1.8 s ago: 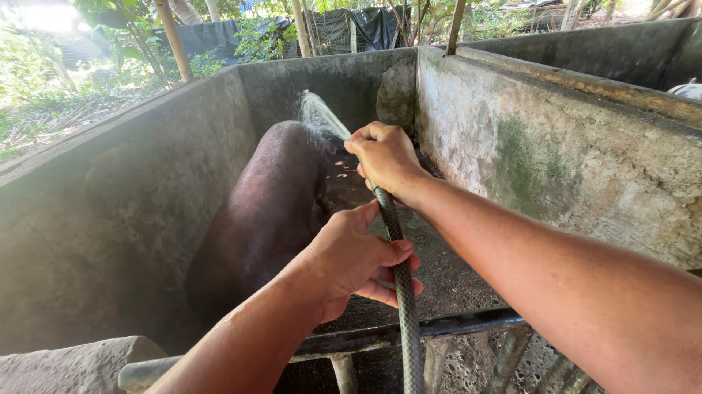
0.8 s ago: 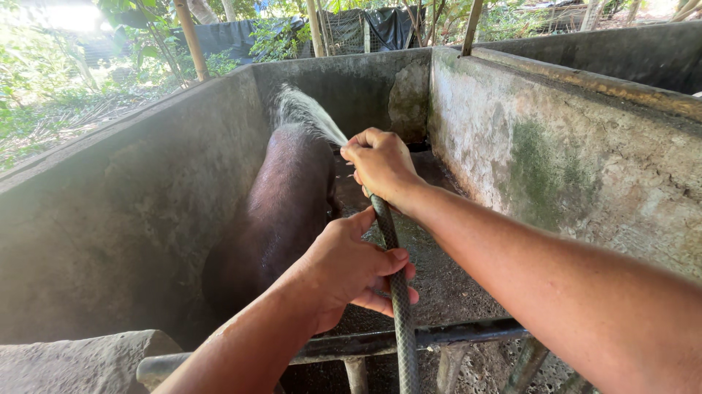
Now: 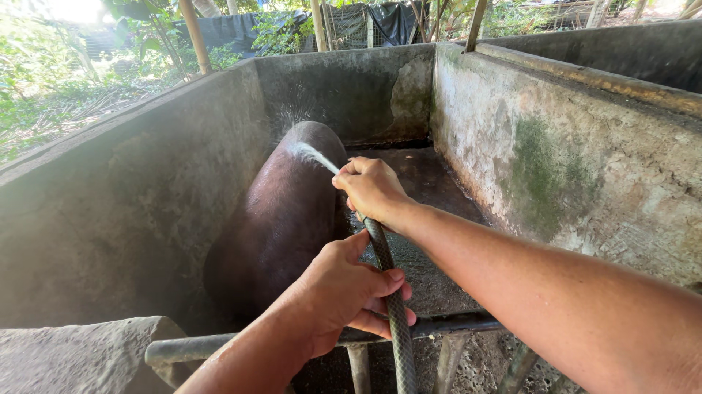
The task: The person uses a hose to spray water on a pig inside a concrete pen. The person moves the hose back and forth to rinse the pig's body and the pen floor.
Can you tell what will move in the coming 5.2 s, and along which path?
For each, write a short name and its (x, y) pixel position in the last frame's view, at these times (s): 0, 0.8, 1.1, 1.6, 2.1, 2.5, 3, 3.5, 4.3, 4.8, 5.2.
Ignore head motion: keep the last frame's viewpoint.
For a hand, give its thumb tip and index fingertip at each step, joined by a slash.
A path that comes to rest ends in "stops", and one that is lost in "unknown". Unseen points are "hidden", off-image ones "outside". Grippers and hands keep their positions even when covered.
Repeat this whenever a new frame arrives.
green braided water hose: (395, 301) (388, 314) (386, 318) (385, 326) (401, 328) (420, 321) (417, 306) (410, 305) (407, 287) (413, 282) (410, 282)
left hand: (401, 273)/(395, 253) (395, 294)/(390, 281) (391, 294)/(388, 283) (389, 300)/(390, 292) (404, 303)/(402, 297) (423, 295)/(420, 285) (427, 281)/(418, 266) (417, 281)/(412, 257) (413, 250)/(410, 220) (420, 246)/(415, 215) (418, 249)/(416, 219)
right hand: (335, 178)/(340, 185) (316, 208)/(319, 211) (310, 216)/(313, 218) (306, 230)/(309, 234) (320, 240)/(324, 242) (345, 223)/(348, 225) (353, 195)/(356, 197) (352, 187)/(357, 190) (357, 155)/(360, 158) (362, 148)/(365, 152) (360, 149)/(363, 154)

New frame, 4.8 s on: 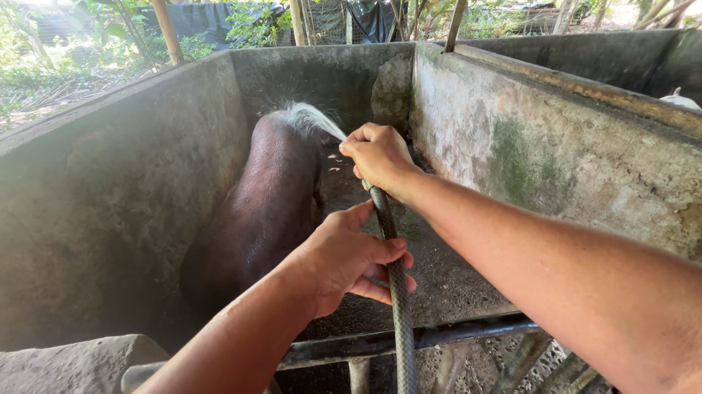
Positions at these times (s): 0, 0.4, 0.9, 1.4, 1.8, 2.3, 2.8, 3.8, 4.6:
green braided water hose: (397, 282) (394, 283) (392, 281) (392, 286) (387, 288) (376, 297) (387, 303) (378, 322) (386, 307)
left hand: (405, 247)/(398, 215) (402, 249)/(399, 219) (400, 248)/(383, 204) (399, 256)/(380, 212) (395, 253)/(391, 222) (388, 253)/(367, 213) (394, 266)/(380, 222) (374, 276)/(365, 230) (381, 244)/(382, 221)
right hand: (343, 146)/(346, 151) (341, 148)/(344, 152) (341, 140)/(346, 145) (345, 144)/(351, 146) (341, 148)/(346, 151) (334, 150)/(338, 152) (330, 163)/(334, 166) (315, 173)/(319, 176) (324, 158)/(330, 160)

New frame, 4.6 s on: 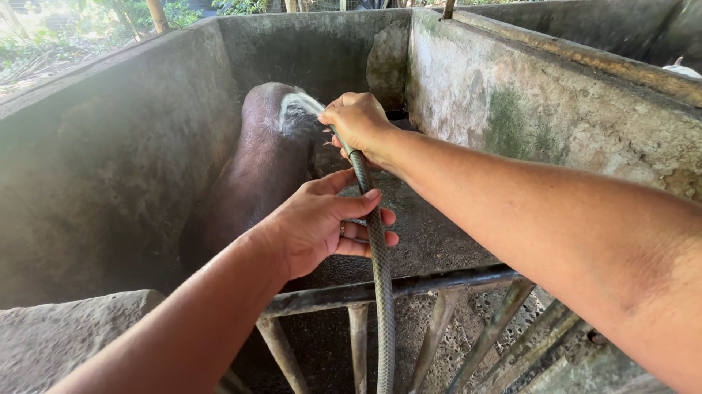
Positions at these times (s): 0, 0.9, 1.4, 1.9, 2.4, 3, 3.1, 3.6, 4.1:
left hand: (376, 193)/(377, 176) (371, 184)/(373, 175) (374, 184)/(376, 177) (375, 185)/(375, 177) (371, 186)/(373, 177) (369, 186)/(372, 178) (370, 186)/(372, 178) (374, 186)/(375, 178) (310, 164)/(321, 172)
right hand: (320, 115)/(325, 118) (344, 126)/(332, 119) (339, 129)/(335, 128) (345, 122)/(334, 118) (349, 108)/(332, 128) (336, 133)/(336, 137) (336, 133)/(336, 134) (328, 120)/(334, 119) (319, 120)/(324, 121)

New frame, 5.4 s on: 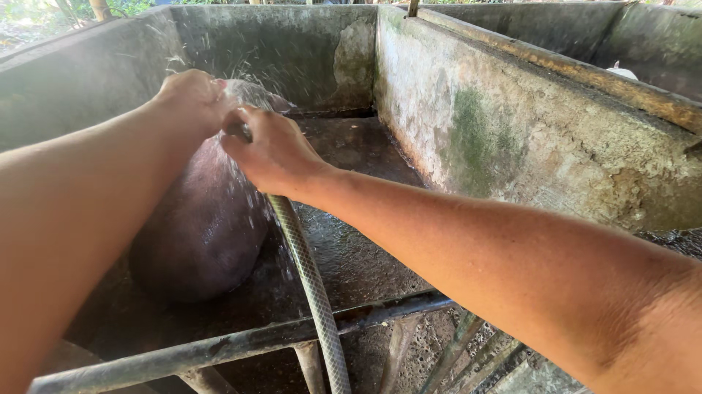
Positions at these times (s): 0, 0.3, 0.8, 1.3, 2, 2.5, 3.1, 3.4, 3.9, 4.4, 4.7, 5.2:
green braided water hose: (308, 274) (310, 279) (316, 298) (324, 335) (323, 327) (328, 362) (324, 356) (323, 357) (304, 310) (304, 309) (309, 298) (315, 299)
left hand: (200, 70)/(204, 80) (225, 125)/(207, 115) (250, 168)/(231, 149) (313, 220)/(264, 163) (337, 229)/(278, 161) (344, 292)/(292, 214) (333, 319)/(283, 235) (325, 279)/(270, 218) (292, 236)/(298, 215) (293, 289)/(305, 270) (274, 208)/(288, 217) (280, 219)/(297, 230)
right hand: (226, 138)/(225, 134) (241, 144)/(243, 136) (249, 149)/(254, 142) (248, 155)/(254, 146) (259, 151)/(258, 147) (246, 146)/(254, 143) (243, 144)/(248, 142) (245, 147)/(250, 143) (242, 146)/(250, 145) (238, 147)/(244, 147) (237, 143)/(244, 140) (244, 147)/(250, 144)

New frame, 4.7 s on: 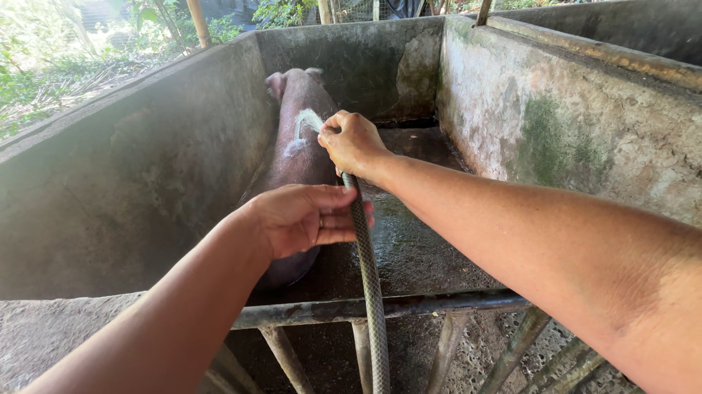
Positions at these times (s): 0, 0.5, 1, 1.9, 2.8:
left hand: (349, 185)/(359, 195) (354, 195)/(366, 206) (335, 212)/(342, 214) (382, 134)/(379, 115) (399, 132)/(403, 110)
right hand: (319, 135)/(323, 133) (324, 138)/(328, 136) (327, 138)/(330, 140) (330, 148)/(338, 140) (321, 158)/(324, 134)

